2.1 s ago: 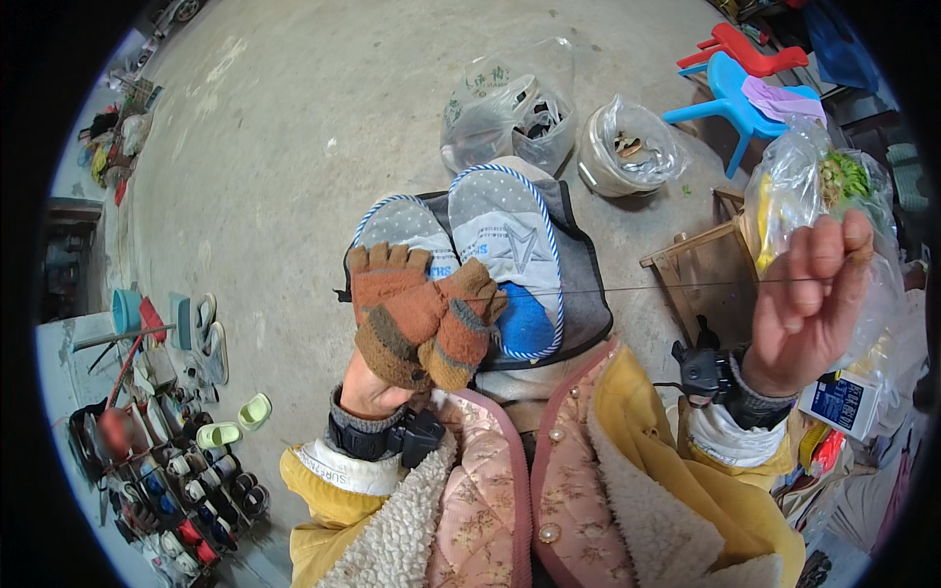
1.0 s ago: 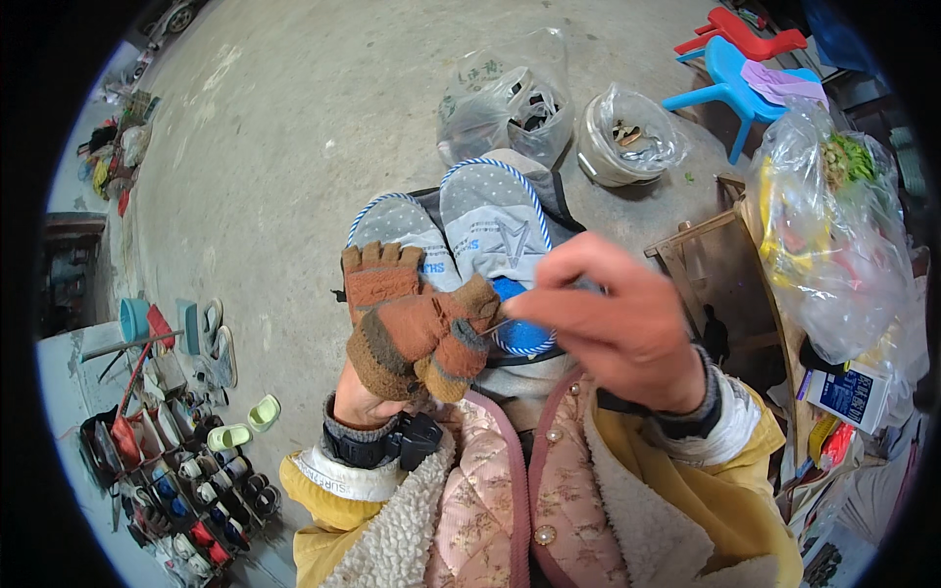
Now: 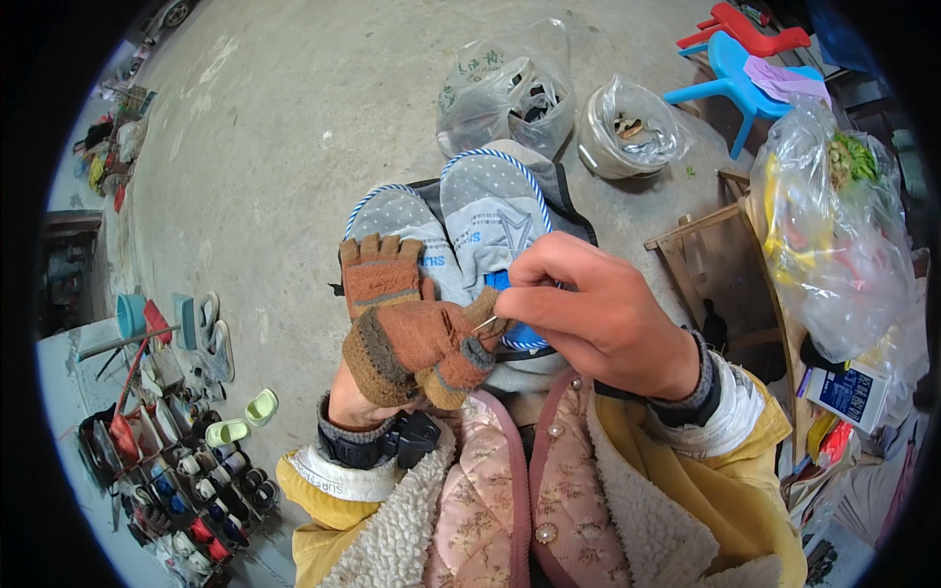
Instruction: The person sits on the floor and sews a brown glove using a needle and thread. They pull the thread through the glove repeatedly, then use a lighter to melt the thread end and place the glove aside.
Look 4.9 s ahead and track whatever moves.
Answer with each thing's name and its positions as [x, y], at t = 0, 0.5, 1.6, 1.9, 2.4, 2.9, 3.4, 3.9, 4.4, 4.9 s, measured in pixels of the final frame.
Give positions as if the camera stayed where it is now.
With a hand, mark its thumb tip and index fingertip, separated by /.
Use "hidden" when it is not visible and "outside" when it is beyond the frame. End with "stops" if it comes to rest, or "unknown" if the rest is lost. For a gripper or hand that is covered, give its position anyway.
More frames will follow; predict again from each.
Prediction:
brown striped fingerless glove: [423, 345] [426, 350] [421, 339] [421, 328] [425, 320] [435, 318] [440, 318] [439, 320] [434, 320] [442, 312]
sewing needle with dark thread: [487, 322] [493, 328] [479, 324] [469, 308] [494, 279] [798, 181] [887, 239] [910, 271] hidden hidden
left hand: [439, 384]/[454, 321] [429, 380]/[445, 318] [450, 347]/[450, 307] [437, 315]/[448, 280] [432, 312]/[461, 270] [440, 321]/[482, 267] [424, 321]/[481, 269] [419, 315]/[474, 271] [439, 322]/[478, 269] [417, 297]/[459, 261]
right hand: [536, 320]/[523, 310] [517, 327]/[505, 318] [502, 327]/[490, 321] [495, 324]/[480, 304] [512, 292]/[511, 274] [792, 199]/[782, 155] [900, 250]/[892, 231] [915, 280]/[908, 266] [505, 328]/[492, 318] [504, 285]/[502, 277]

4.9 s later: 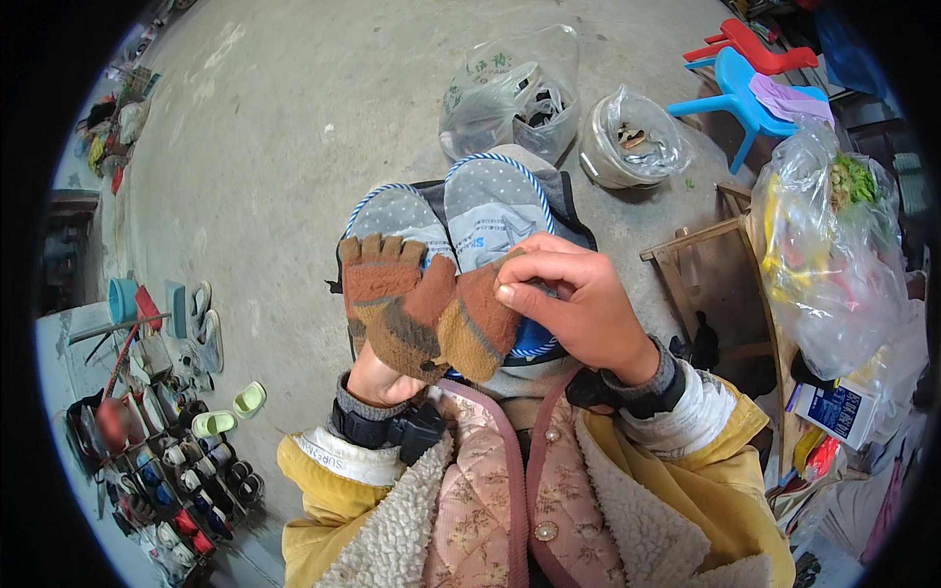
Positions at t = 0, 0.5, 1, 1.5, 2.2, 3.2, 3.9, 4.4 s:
brown striped fingerless glove: [444, 318] [464, 306] [468, 318] [449, 308] [446, 307] [444, 310] [453, 334] [458, 336]
left hand: [420, 302]/[462, 266] [410, 321]/[456, 263] [450, 315]/[468, 274] [451, 301]/[445, 262] [432, 294]/[428, 258] [440, 303]/[429, 265] [444, 329]/[439, 285] [448, 332]/[442, 288]
right hand: [508, 294]/[506, 286] [517, 266]/[515, 262] [496, 306]/[494, 294] [490, 310]/[489, 295] [758, 265]/[743, 245] [547, 371]/[535, 368] [529, 325]/[530, 315] [534, 325]/[516, 314]

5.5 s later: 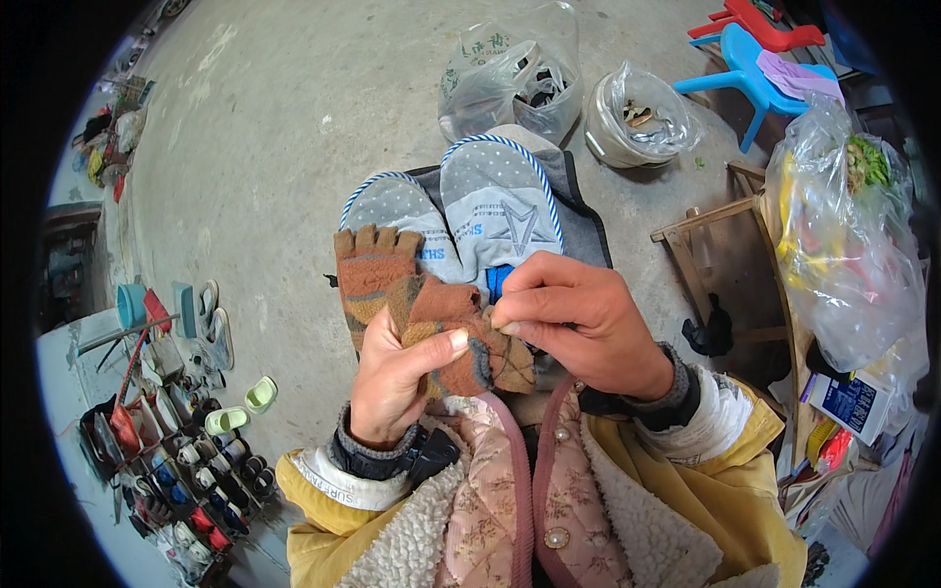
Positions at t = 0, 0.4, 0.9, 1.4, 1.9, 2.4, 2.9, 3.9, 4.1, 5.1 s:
brown striped fingerless glove: [456, 334] [452, 323] [440, 307] [450, 317] [454, 316] [458, 319] [457, 325] [461, 331] stops
sewing needle with dark thread: [491, 323] [492, 310] [552, 278] [644, 230] [851, 242] [896, 265] [786, 282] [496, 320] [495, 323] [503, 327]
left hand: [462, 337]/[457, 291] [461, 323]/[454, 283] [468, 314]/[463, 279] [454, 308]/[447, 276] [453, 305]/[450, 273] [447, 307]/[447, 273] [446, 315]/[447, 283] [445, 323]/[452, 289] [447, 324]/[454, 288] [453, 331]/[453, 286]
right hand: [514, 326]/[503, 318] [516, 312]/[504, 296] [494, 337]/[485, 315] [657, 220]/[635, 209] [879, 243]/[854, 170] [908, 275]/[898, 217] [924, 303]/[922, 303] [537, 325]/[524, 314] [537, 325]/[523, 316] [528, 325]/[519, 320]

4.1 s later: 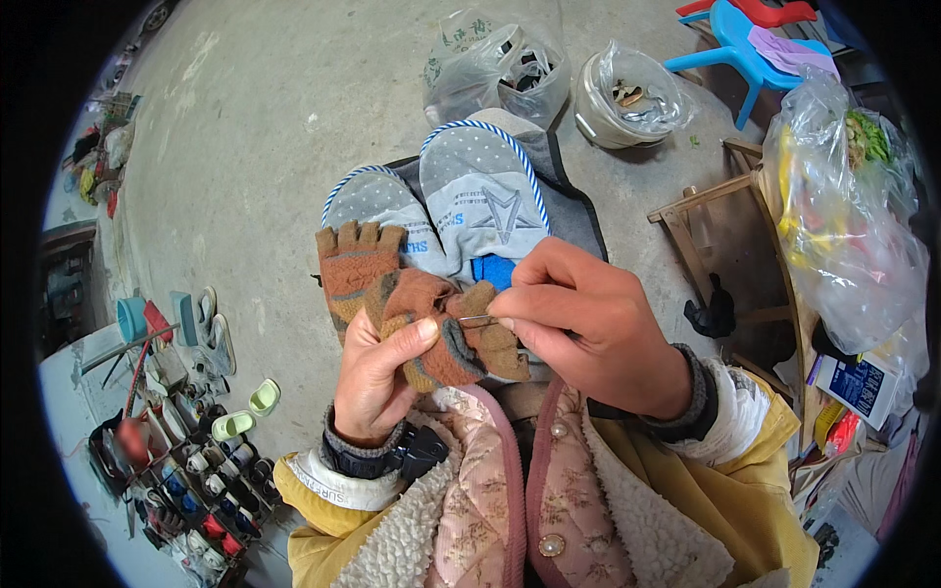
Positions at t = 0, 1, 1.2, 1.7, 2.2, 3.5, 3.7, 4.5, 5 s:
brown striped fingerless glove: [445, 328] [447, 329] [446, 328] [440, 319] [426, 306] [448, 319] [452, 323] [453, 328] [456, 332]
sewing needle with dark thread: [476, 318] [486, 321] [485, 323] [481, 308] hidden hidden hidden [495, 318] [495, 323]
left hand: [428, 320]/[435, 282] [435, 327]/[435, 279] [437, 328]/[435, 280] [449, 317]/[438, 284] [454, 308]/[449, 283] [437, 307]/[440, 279] [446, 316]/[446, 284] [452, 326]/[448, 291] [454, 331]/[451, 295]
right hand: [522, 317]/[506, 309] [513, 317]/[502, 312] [509, 320]/[498, 315] [506, 308]/[498, 298] [482, 334]/[480, 306] [921, 257]/[915, 215] [763, 250]/[753, 229] [534, 319]/[527, 310] [530, 324]/[525, 316]

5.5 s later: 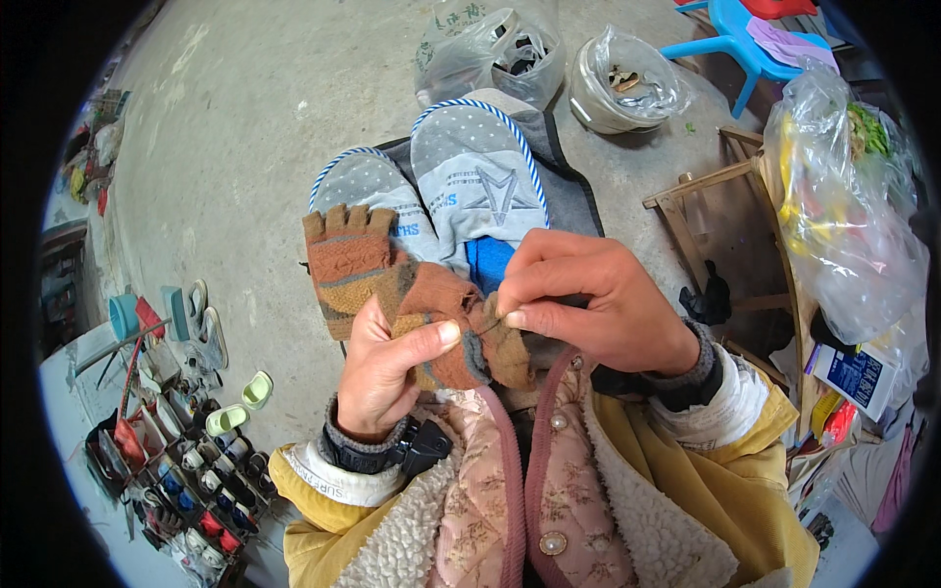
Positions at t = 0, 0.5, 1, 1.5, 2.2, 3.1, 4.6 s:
brown striped fingerless glove: [454, 323] [449, 316] [431, 299] [440, 306] [443, 309] hidden [432, 302]
sewing needle with dark thread: [490, 323] [486, 314] [600, 253] [765, 164] hidden [483, 303] hidden
left hand: [453, 329]/[451, 283] [460, 316]/[453, 279] [455, 299]/[446, 266] [441, 298]/[433, 267] [436, 298]/[431, 264] unknown
right hand: [525, 317]/[510, 308] [509, 311]/[498, 303] [488, 319]/[484, 303] [770, 169]/[733, 141] [921, 264]/[921, 249] [530, 308]/[521, 299] [490, 317]/[492, 293]

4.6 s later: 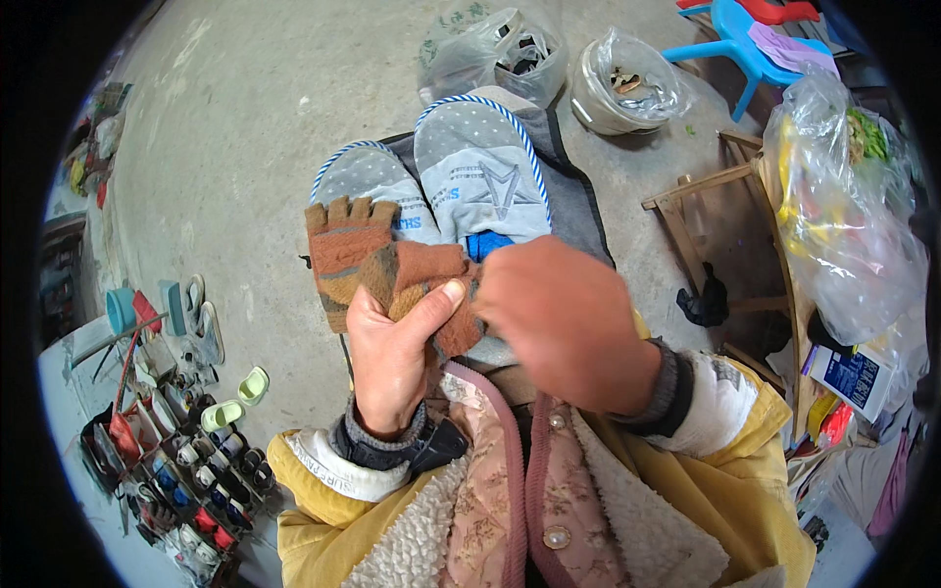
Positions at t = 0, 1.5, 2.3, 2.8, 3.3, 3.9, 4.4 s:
brown striped fingerless glove: [434, 294] [459, 313] [449, 304] stops
sewing needle with dark thread: hidden [510, 307] [520, 327] hidden hidden [493, 293] [497, 292]
left hand: [453, 289]/[442, 257] [476, 323]/[471, 285] [464, 301]/[460, 272] [455, 300]/[449, 260] [457, 295]/[448, 253] [451, 294]/[445, 254] [448, 303]/[443, 255]
right hand: [493, 307]/[495, 283] [543, 295]/[528, 289] [561, 328]/[551, 320] [728, 211]/[716, 191] [912, 256]/[910, 230] [528, 300]/[515, 290] [538, 288]/[533, 283]

